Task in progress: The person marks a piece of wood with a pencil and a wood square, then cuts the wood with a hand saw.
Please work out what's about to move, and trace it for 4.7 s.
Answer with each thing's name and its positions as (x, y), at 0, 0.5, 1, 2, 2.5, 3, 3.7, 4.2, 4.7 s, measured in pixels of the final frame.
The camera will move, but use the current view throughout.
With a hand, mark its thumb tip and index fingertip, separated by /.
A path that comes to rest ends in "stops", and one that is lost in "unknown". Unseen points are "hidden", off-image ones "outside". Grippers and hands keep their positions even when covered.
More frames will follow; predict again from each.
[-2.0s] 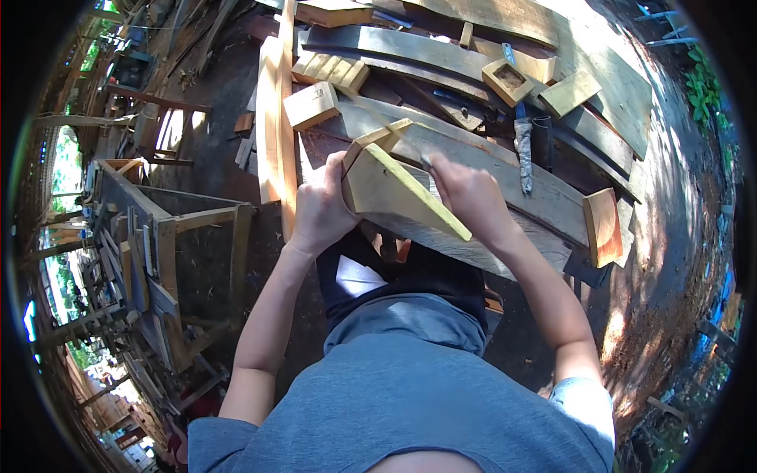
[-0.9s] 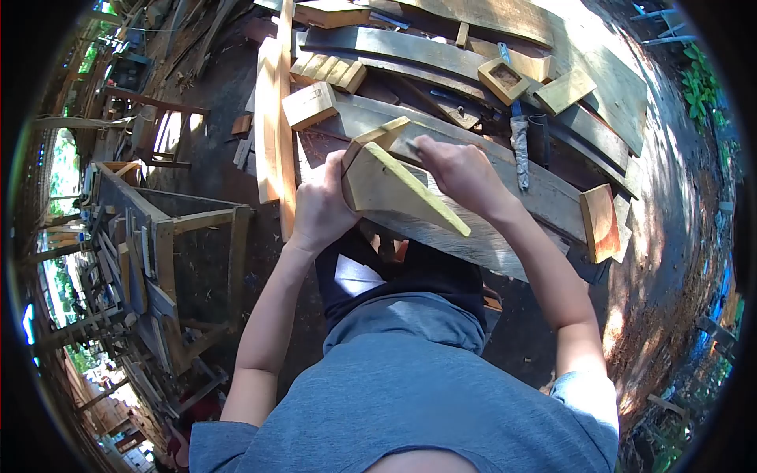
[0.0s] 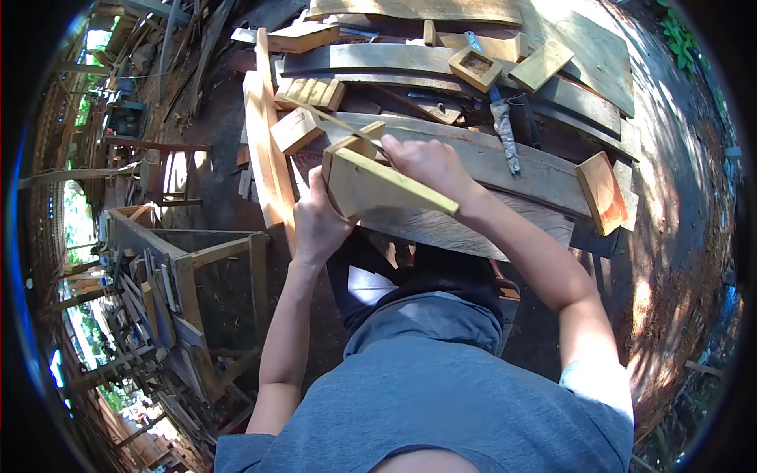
long thin metal file: (345, 125) (383, 136) (361, 143) (384, 142) (387, 149) (396, 131) (351, 155) (345, 154) (334, 142)
left hand: (366, 206)/(331, 168) (361, 205)/(332, 170) (363, 208)/(332, 173) (364, 207)/(334, 170) (366, 208)/(333, 174) (364, 205)/(337, 168) (352, 199)/(328, 162) stops
right hand: (393, 162)/(392, 151) (402, 147)/(405, 144) (403, 169)/(408, 162) (410, 157)/(418, 155) (409, 163)/(416, 160) (403, 144)/(412, 141) (404, 180)/(409, 173) (407, 185)/(405, 177) (408, 170)/(404, 163)

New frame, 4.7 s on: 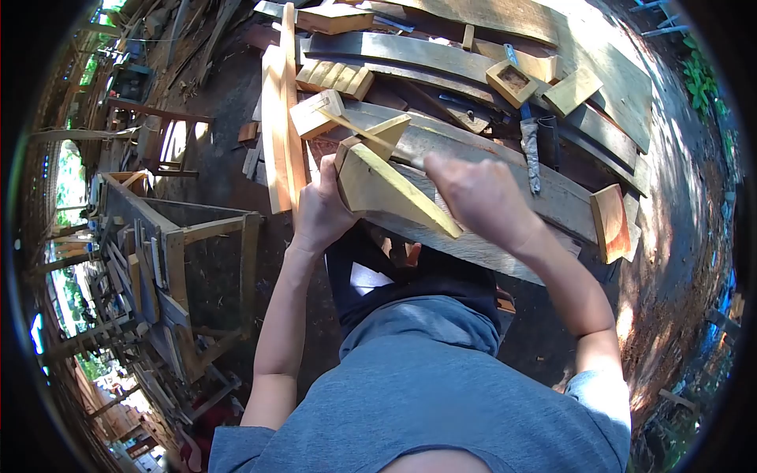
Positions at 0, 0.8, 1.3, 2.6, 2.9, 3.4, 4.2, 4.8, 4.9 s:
curved wooden shelf bracket: (381, 177) (391, 180) (397, 182) (393, 173) (396, 187) (415, 183) (403, 189) stops
long thin metal file: (369, 136) (387, 119) (391, 105) (401, 110) (422, 127) (400, 130) (391, 109) (399, 138) (402, 112)
left hand: (369, 197)/(343, 159) (378, 198)/(351, 158) (377, 201)/(354, 156) (373, 201)/(351, 159) (373, 205)/(352, 170) (389, 198)/(376, 169) (388, 202)/(362, 167) stops
right hand: (442, 178)/(440, 169) (429, 157)/(430, 148) (430, 140)/(431, 130) (423, 141)/(431, 137) (443, 147)/(450, 143) (459, 172)/(459, 166) (443, 151)/(439, 142) (442, 166)/(435, 154) (440, 148)/(439, 141)

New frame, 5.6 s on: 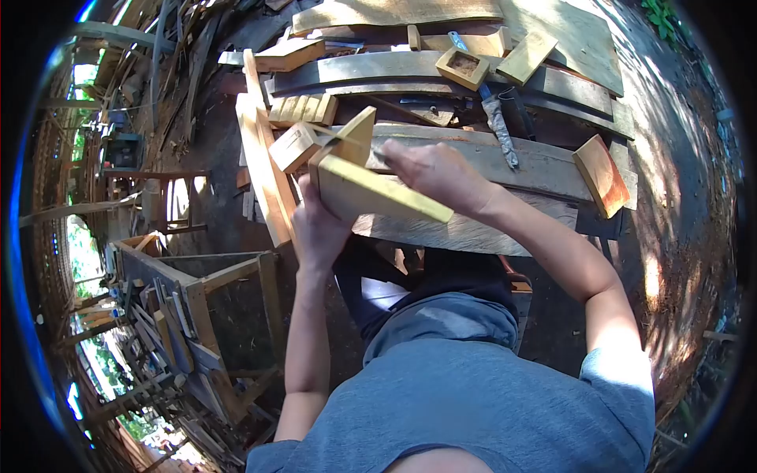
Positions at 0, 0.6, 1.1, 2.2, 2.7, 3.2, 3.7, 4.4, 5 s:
curved wooden shelf bracket: (361, 177) (351, 174) (373, 171) (373, 169) (357, 170) (353, 153) (388, 192) (365, 175) (364, 150)
long thin metal file: (349, 141) (322, 120) (354, 102) (363, 104) (370, 106) (338, 104) (376, 110) (368, 95) (343, 157)
left hand: (358, 200)/(318, 178) (331, 151)/(328, 151) (356, 132)/(350, 133) (350, 130)/(350, 129) (331, 132)/(336, 131) (314, 119)/(320, 118) (375, 140)/(369, 149) (321, 219)/(300, 181) (340, 165)/(330, 151)
right hand: (397, 167)/(399, 157) (374, 177)/(374, 160) (390, 135)/(395, 128) (397, 146)/(401, 140) (398, 149)/(402, 144) (389, 143)/(392, 135) (390, 166)/(393, 141) (406, 157)/(399, 155) (390, 200)/(397, 182)

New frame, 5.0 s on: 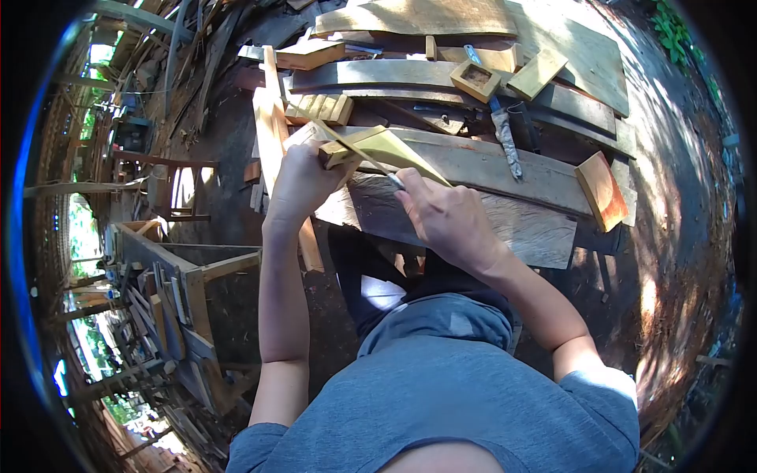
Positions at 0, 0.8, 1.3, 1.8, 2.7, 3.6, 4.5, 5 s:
curved wooden shelf bracket: (378, 149) (370, 156) (371, 158) (359, 165) (361, 164) (370, 162) (371, 161) (361, 163)
long thin metal file: (360, 153) (368, 154) (330, 168) (339, 138) (352, 144) (361, 160) (369, 149) (356, 130)
left hand: (354, 161)/(346, 147) (346, 179)/(340, 162) (344, 187)/(338, 170) (346, 191)/(344, 172) (347, 188)/(343, 168) stops
right hand: (401, 196)/(408, 180) (401, 183)/(413, 176) (402, 202)/(413, 199) (392, 166)/(398, 160) (388, 159)/(394, 153) (418, 202)/(425, 198) (435, 186)/(435, 171) (409, 164)/(389, 141)

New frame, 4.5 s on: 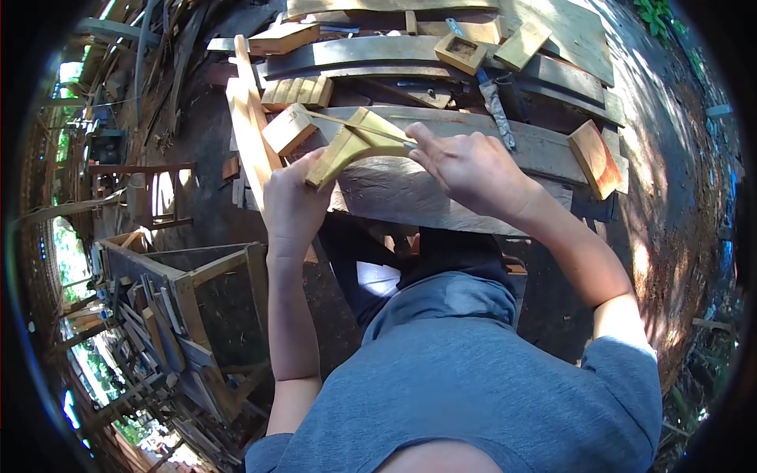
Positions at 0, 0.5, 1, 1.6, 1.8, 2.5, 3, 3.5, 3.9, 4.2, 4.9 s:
curved wooden shelf bracket: (361, 140) (351, 142) (363, 139) (369, 137) (370, 138) (351, 146) (360, 142) (352, 144) (352, 145) (359, 176) (392, 141)
long thin metal file: (360, 127) (342, 108) (316, 136) (296, 146) (292, 166) (330, 111) (329, 132) (344, 116) (348, 104) (369, 123) (391, 87)
left hand: (336, 171)/(330, 149) (337, 168)/(331, 147) (333, 172)/(329, 156) (334, 172)/(323, 164) (334, 174)/(319, 165) (334, 172)/(325, 153) (337, 175)/(329, 153) (337, 173)/(329, 152) (336, 172)/(328, 151) (318, 180)/(328, 155) (360, 124)/(361, 96)
right hand: (434, 161)/(431, 145) (402, 140)/(378, 118) (418, 189)/(374, 152) (402, 202)/(356, 158) (398, 212)/(354, 171) (399, 154)/(365, 116) (415, 186)/(377, 149) (407, 160)/(376, 126) (403, 147)/(379, 121) (414, 152)/(402, 134) (455, 164)/(437, 121)

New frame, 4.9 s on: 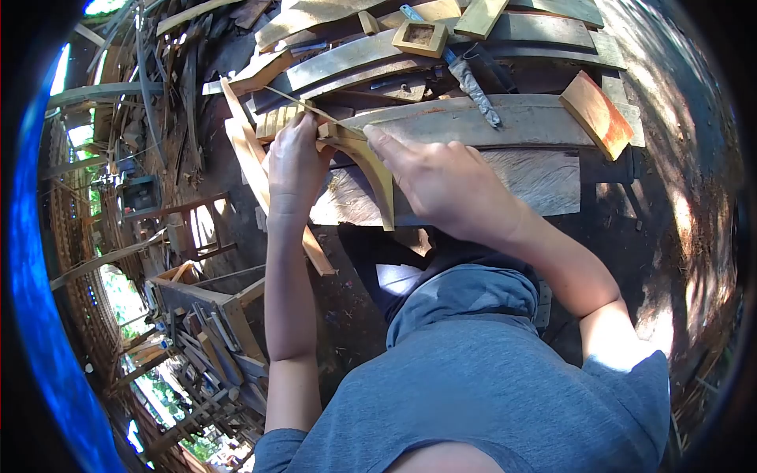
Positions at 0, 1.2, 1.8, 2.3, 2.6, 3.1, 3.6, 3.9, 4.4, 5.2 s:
long thin metal file: (322, 115) (354, 123) (357, 118) (351, 123) (343, 119) (342, 115) (345, 110) (353, 113) (351, 119) (370, 118)
left hand: (325, 147)/(319, 121) (337, 137)/(314, 129) stops
right hand: (406, 170)/(381, 130) (420, 188)/(403, 152) (412, 163)/(399, 138) (419, 180)/(402, 156) (417, 177)/(396, 144) (400, 160)/(384, 134) (402, 164)/(386, 132) (406, 158)/(391, 132) (419, 181)/(402, 150) (414, 166)/(402, 145)

